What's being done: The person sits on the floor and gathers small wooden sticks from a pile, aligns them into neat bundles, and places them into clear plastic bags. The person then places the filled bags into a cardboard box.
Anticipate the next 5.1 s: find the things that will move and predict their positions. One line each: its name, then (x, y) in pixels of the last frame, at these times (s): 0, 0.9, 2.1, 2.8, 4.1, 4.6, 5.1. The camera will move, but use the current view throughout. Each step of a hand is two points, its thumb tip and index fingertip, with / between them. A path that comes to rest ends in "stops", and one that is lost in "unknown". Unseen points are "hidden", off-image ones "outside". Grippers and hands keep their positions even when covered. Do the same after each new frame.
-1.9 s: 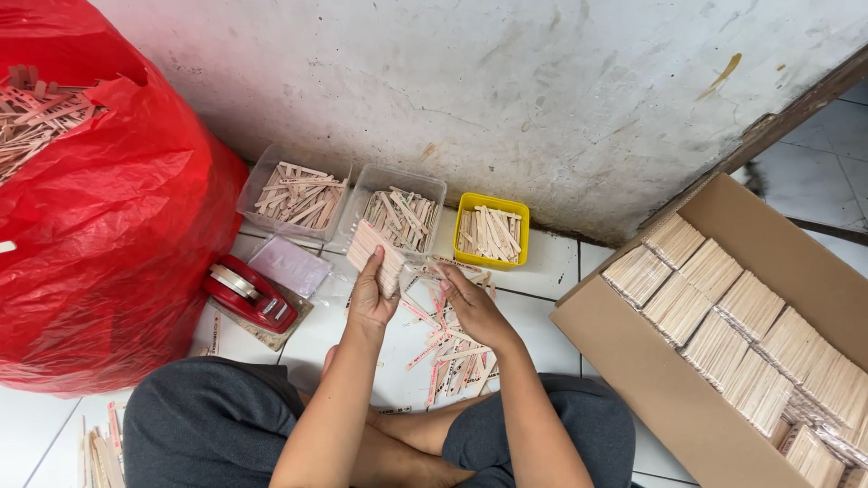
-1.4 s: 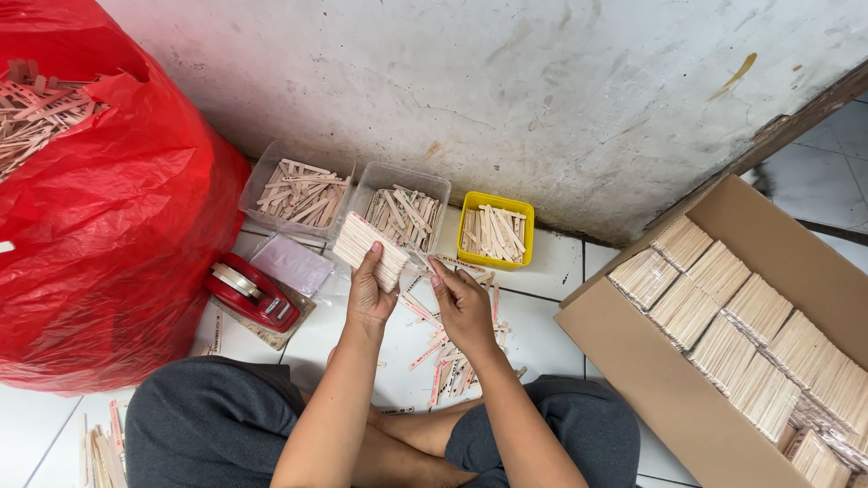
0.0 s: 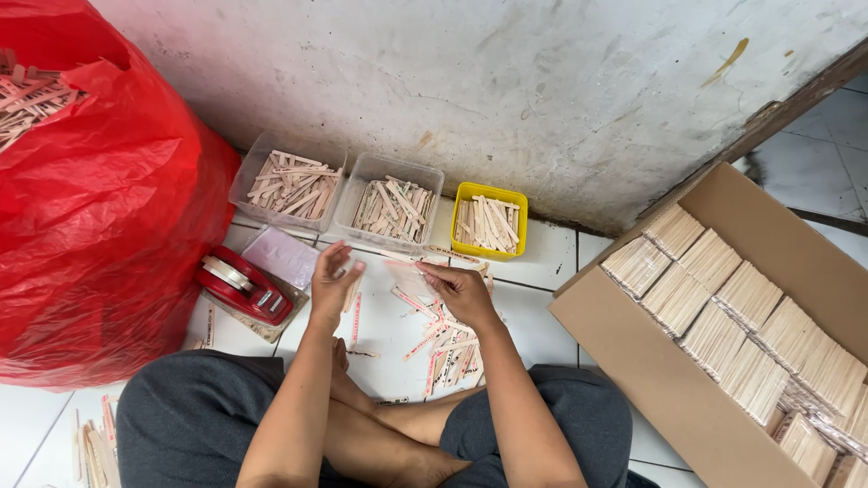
clear plastic bag of wooden sticks: (411, 279) (415, 302) (423, 300) (408, 292) (390, 282) (422, 294) (415, 291)
left hand: (365, 265)/(342, 240) (405, 299)/(407, 292) (415, 302)/(415, 297) (393, 294)/(386, 284) (385, 271)/(359, 266) (410, 294)/(406, 276) (412, 287)/(406, 282)
right hand: (427, 277)/(419, 265) (428, 302)/(421, 297) (448, 299)/(446, 296) (436, 274)/(440, 272) (436, 259)/(439, 250) (431, 261)/(434, 269) (413, 277)/(419, 264)

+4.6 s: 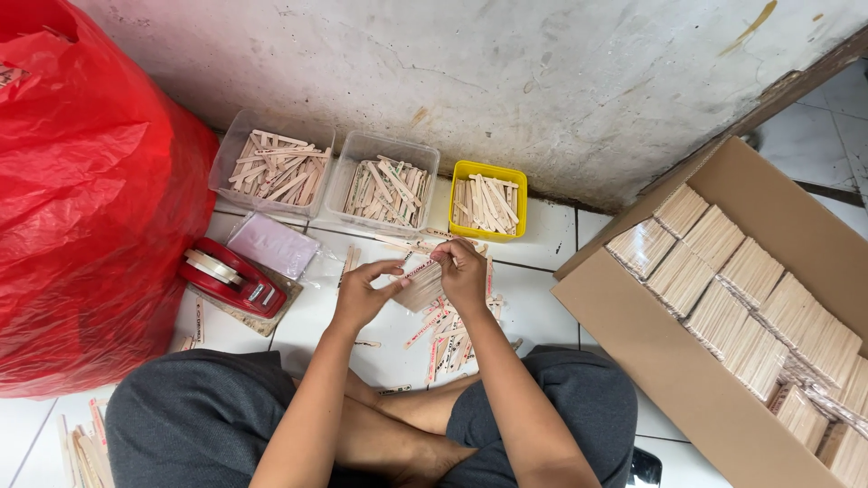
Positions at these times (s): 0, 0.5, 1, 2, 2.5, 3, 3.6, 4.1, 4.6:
clear plastic bag of wooden sticks: (422, 282) (414, 279) (407, 278) (408, 273) (413, 259) (406, 267) (412, 273) (416, 237) (331, 242)
left hand: (409, 283)/(404, 264) (411, 274)/(404, 270) (397, 259)/(397, 253) (403, 265)/(400, 264) (414, 288)/(408, 277) (411, 272)/(403, 258) (416, 273)/(413, 264) (377, 248)/(376, 239) (333, 236)/(326, 234)
right hand: (430, 248)/(433, 256) (412, 265)/(417, 251) (404, 287)/(405, 267) (406, 270)/(412, 252) (409, 270)/(416, 253) (406, 280)/(410, 261) (411, 269)/(415, 257) (432, 245)/(445, 243) (421, 296)/(427, 277)

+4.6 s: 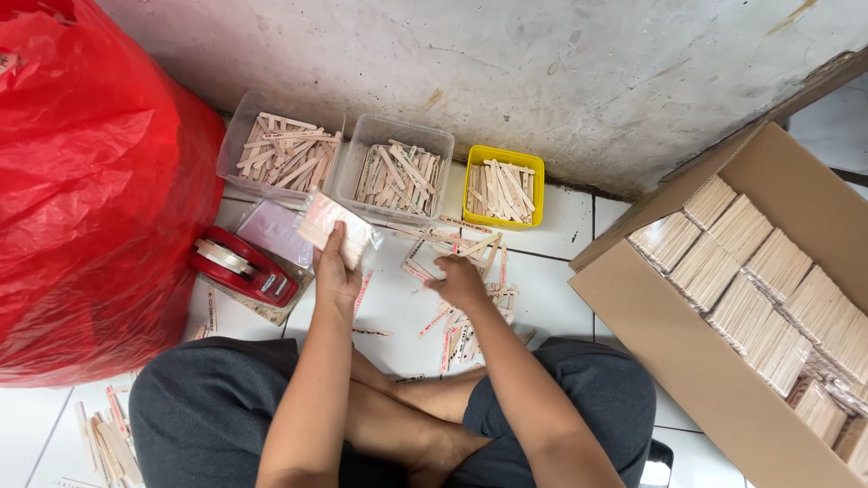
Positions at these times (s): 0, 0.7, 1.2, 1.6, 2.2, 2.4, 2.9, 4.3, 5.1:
wooden stick with pink print: (419, 272) (432, 249) (420, 246) (432, 244) (437, 242) (383, 265) (378, 260) (372, 262) (364, 252)
left hand: (340, 225)/(332, 222) (341, 218)/(327, 222) (351, 222)/(335, 220) (350, 225)/(335, 224) (349, 223)/(335, 223) (353, 223)/(337, 222) (359, 219)/(335, 217) (347, 225)/(325, 224) (345, 235)/(325, 233)
right hand: (429, 285)/(435, 265) (437, 260)/(437, 258) (423, 253)/(415, 261) (437, 254)/(438, 251) (439, 249)/(435, 244) (394, 278)/(384, 270) (397, 275)/(388, 263) (388, 276)/(379, 264) (379, 265)/(375, 256)

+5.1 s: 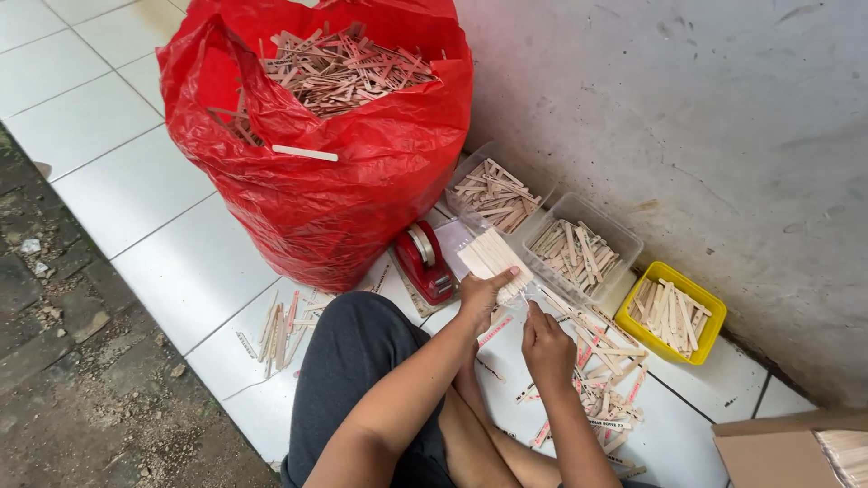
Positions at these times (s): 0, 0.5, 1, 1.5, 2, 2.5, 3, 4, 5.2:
clear plastic bag of wooden sticks: (495, 264) (502, 265) (507, 263) (517, 268) (531, 281) (529, 286) (533, 286) (535, 286) (528, 297)
wooden stick with pink print: (525, 297) (529, 298) (534, 300) (545, 306) (545, 317) (546, 327) hidden hidden hidden
left hand: (509, 277)/(489, 268) (533, 274)/(507, 263) (536, 271)/(514, 257) (546, 279)/(526, 264) (563, 300)/(543, 284) (559, 311)/(537, 291) (550, 280)/(542, 277) (548, 276)/(540, 271) (544, 302)/(529, 288)
right hand: (532, 314)/(531, 305) (534, 322)/(529, 312) (547, 324)/(543, 309) (555, 328)/(550, 313) (555, 324)/(554, 326) (549, 331)/(549, 329) (549, 330)/(589, 302) (522, 335)/(550, 307) (525, 328)/(545, 314)

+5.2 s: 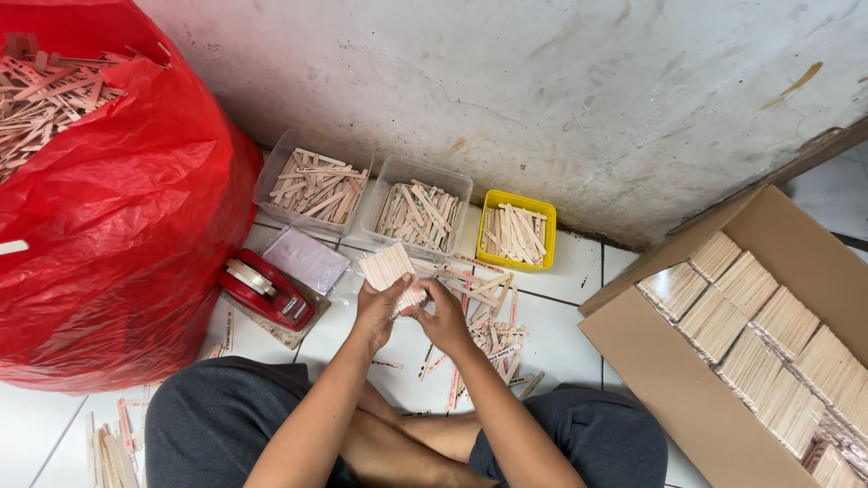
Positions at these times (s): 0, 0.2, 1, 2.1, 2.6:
clear plastic bag of wooden sticks: (393, 277) (377, 269) (371, 258) (364, 259) (364, 259)
left hand: (410, 274)/(394, 266) (396, 270)/(373, 255) (390, 258)/(368, 251) (390, 256)/(365, 249) (383, 259)/(367, 249)
right hand: (401, 309)/(415, 286) (441, 318)/(450, 288) (415, 311)/(409, 304) (409, 306)/(404, 296) (412, 312)/(404, 298)

